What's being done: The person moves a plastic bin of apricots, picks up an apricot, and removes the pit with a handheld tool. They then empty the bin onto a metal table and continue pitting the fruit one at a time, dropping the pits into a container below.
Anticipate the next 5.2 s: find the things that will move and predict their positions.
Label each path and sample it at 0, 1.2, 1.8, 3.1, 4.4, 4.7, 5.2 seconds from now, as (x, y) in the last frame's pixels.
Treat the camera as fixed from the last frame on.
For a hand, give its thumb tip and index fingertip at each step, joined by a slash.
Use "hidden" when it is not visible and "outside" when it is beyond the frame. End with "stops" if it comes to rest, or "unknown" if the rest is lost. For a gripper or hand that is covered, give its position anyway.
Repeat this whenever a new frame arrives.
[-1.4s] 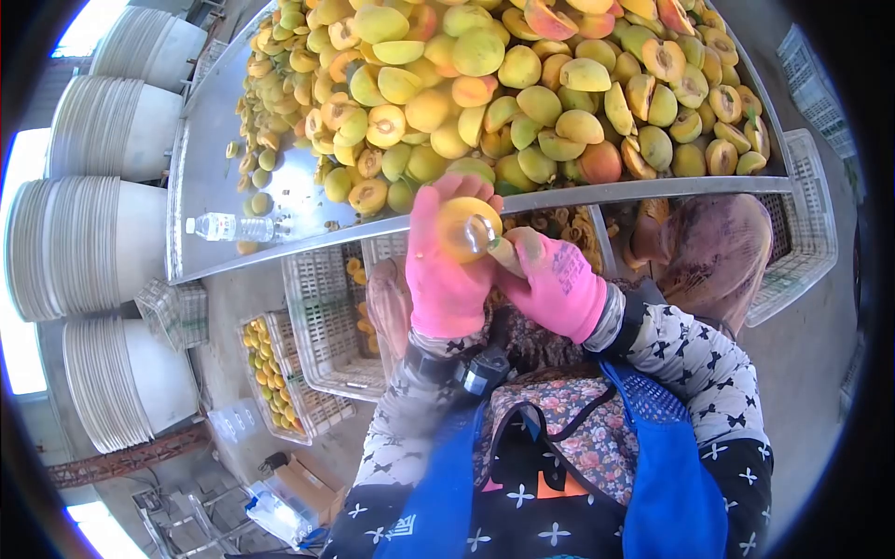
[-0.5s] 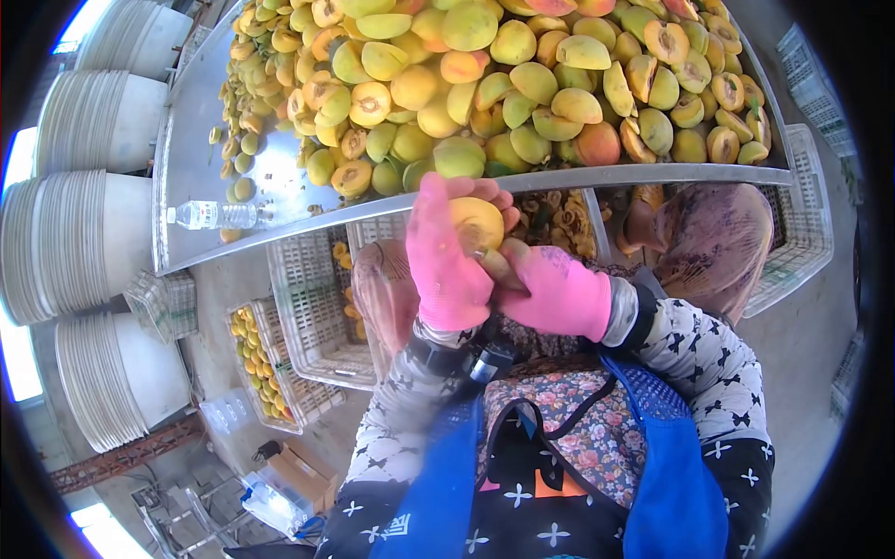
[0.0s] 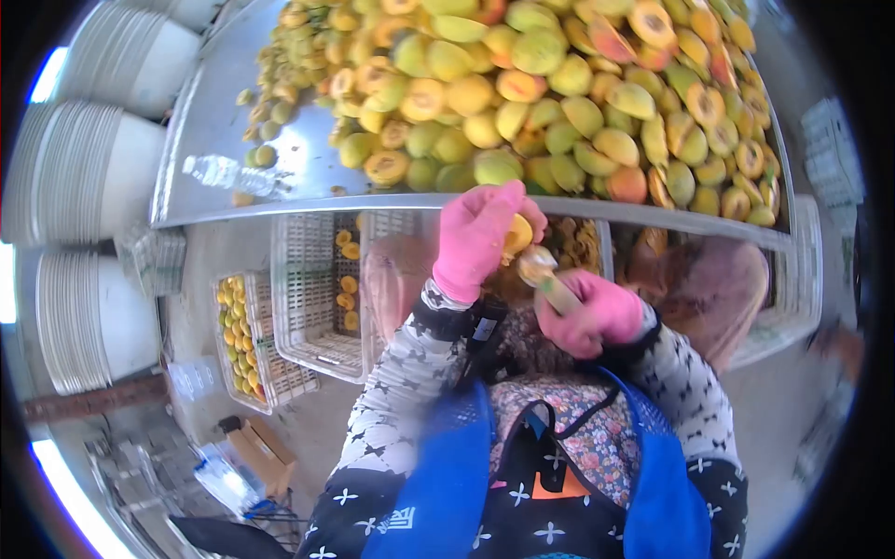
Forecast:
metal pitting tool with wooden handle: (550, 284) (554, 277) (529, 264) (562, 257) (538, 279) stops
yellow apricot half: (386, 168) hidden (342, 168) (517, 265) (518, 260) (518, 250) (528, 250)
left hand: (504, 188)/(525, 217) (368, 154)/(360, 147) (376, 185)/(362, 151) (505, 273)/(513, 196) (521, 234)/(526, 214) (503, 216)/(511, 206) (498, 206)/(521, 215)
right hand: (560, 335)/(560, 330) (560, 302)/(555, 287) (530, 293)/(529, 280) (549, 287)/(551, 247) (531, 312)/(548, 286) (521, 320)/(523, 300) (524, 309)/(526, 291)

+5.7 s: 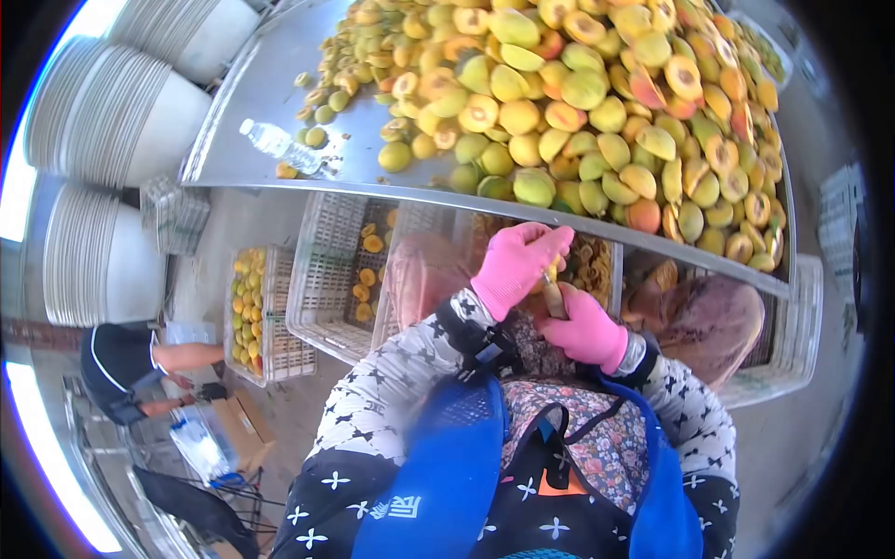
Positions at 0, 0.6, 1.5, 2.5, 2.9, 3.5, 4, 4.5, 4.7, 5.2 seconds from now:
metal pitting tool with wooden handle: (552, 295) (550, 283) (545, 280) (601, 274) (605, 269) (600, 252) (571, 254) (568, 263) (560, 266) (567, 257)
green-skinned apricot half: (534, 186) (534, 186) (534, 186) (534, 186) (538, 189) (486, 174) (547, 239) (551, 252) stops
left hand: (565, 232)/(563, 242) (542, 211)/(553, 229) (530, 211)/(551, 231) (466, 151)/(453, 143) (554, 178)/(525, 144) (459, 142)/(528, 142) (529, 199)/(571, 198) (557, 221)/(571, 211) (559, 219)/(565, 210) (566, 215)/(576, 212)
right hand: (540, 322)/(544, 306) (538, 320)/(543, 314) (537, 305)/(551, 289) (602, 293)/(615, 284) (604, 290)/(613, 280) (588, 278)/(596, 252) (576, 279)/(590, 262) (575, 290)/(586, 267) (557, 297)/(570, 276) (577, 280)/(584, 256)

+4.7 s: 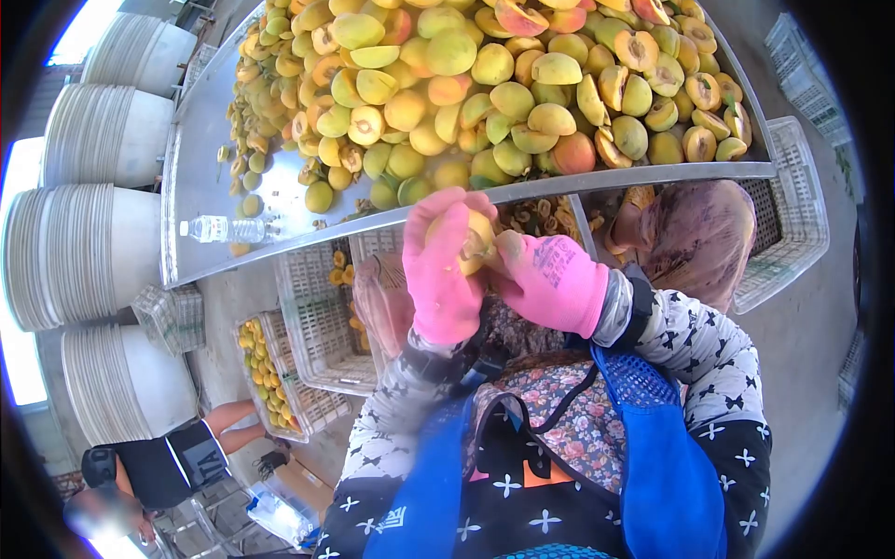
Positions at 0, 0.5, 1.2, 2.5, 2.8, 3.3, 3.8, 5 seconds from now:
metal pitting tool with wooden handle: (488, 253) (495, 238) (485, 252) (518, 268) (546, 225) (577, 214) (500, 220) (546, 275)
green-skinned apricot half: (466, 239) (473, 236) (474, 237) (379, 284) hidden hidden hidden hidden
yellow apricot half: hidden hidden hidden hidden hidden (439, 128) (459, 207) (382, 286)
left hand: (453, 214)/(461, 198) (459, 206)/(475, 195) (457, 204)/(463, 187) (388, 261)/(400, 259) (381, 182)/(375, 172) (442, 131)/(427, 114) (449, 191)/(450, 162) (381, 253)/(389, 245)
right hand: (497, 285)/(502, 260) (516, 258)/(513, 230) (493, 275)/(503, 250) (531, 301)/(532, 296) (543, 244)/(556, 228) (575, 229)/(587, 216) (512, 250)/(513, 205) (551, 302)/(557, 280)

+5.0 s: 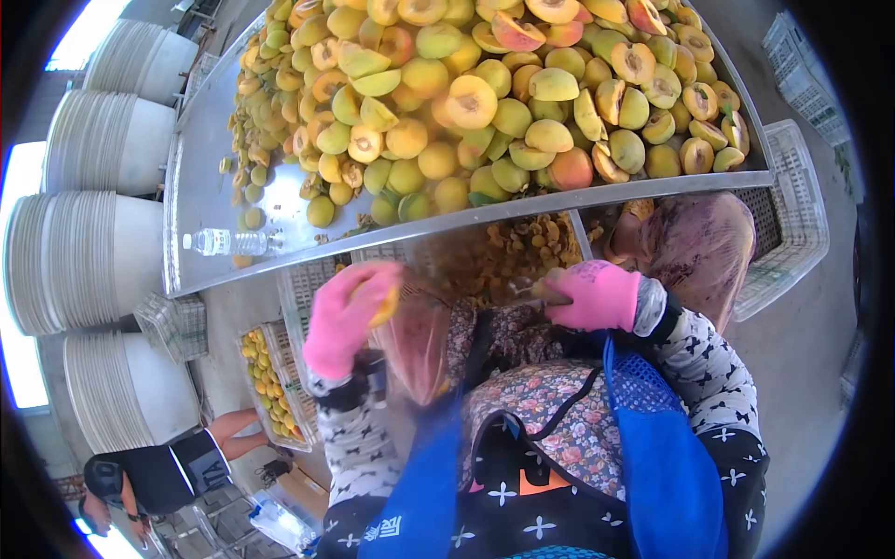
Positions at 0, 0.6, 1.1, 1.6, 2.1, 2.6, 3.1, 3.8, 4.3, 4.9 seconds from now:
metal pitting tool with wooden handle: (544, 291) (554, 227) (526, 198) (505, 246) (507, 264) (499, 270) (521, 305) (533, 270) (532, 250) (511, 235)
yellow-green apricot half: (471, 102) (477, 102) (479, 234) (468, 250) (477, 248) (485, 239) (385, 307) hidden hidden hidden
left hand: (382, 272)/(390, 263) (493, 108)/(458, 82) (456, 223)/(456, 178) (486, 243)/(473, 202) (451, 213)/(474, 201) (463, 201)/(484, 207) (389, 274)/(390, 266) (410, 124)/(382, 105) (454, 148)/(455, 116) (490, 208)/(485, 166)
right hand: (549, 317)/(555, 295) (554, 255)/(562, 239) (506, 232)/(506, 206) (521, 268)/(524, 239) (502, 293)/(517, 270) (495, 303)/(504, 296) (533, 329)/(534, 317) (542, 291)/(552, 271) (535, 276)/(543, 252) (513, 262)/(522, 229)

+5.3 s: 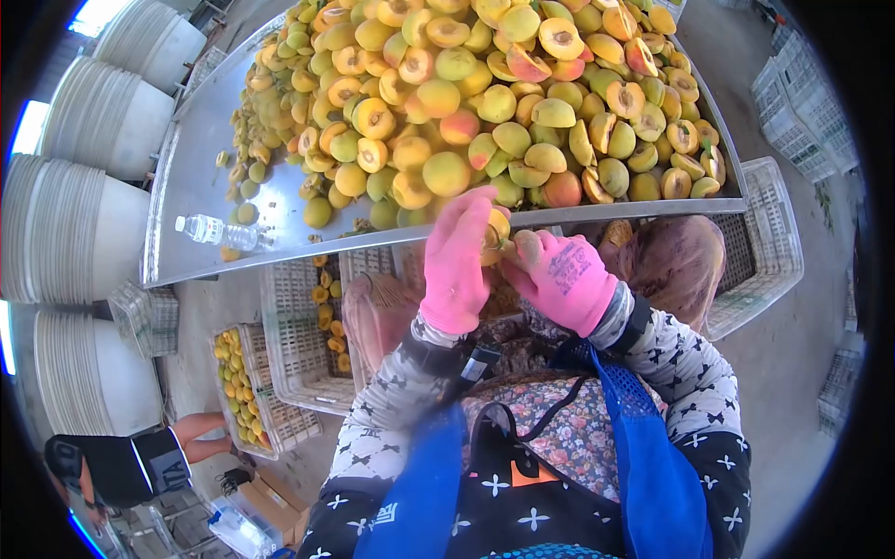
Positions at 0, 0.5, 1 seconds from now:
metal pitting tool with wooden handle: (506, 247) (493, 269) (493, 284)
yellow apricot half: (491, 235) (484, 241) (477, 250)
left hand: (502, 234)/(490, 195) (460, 203)/(485, 211) (439, 196)/(489, 217)
right hand: (513, 272)/(526, 253) (492, 296)/(501, 274) (495, 323)/(496, 322)

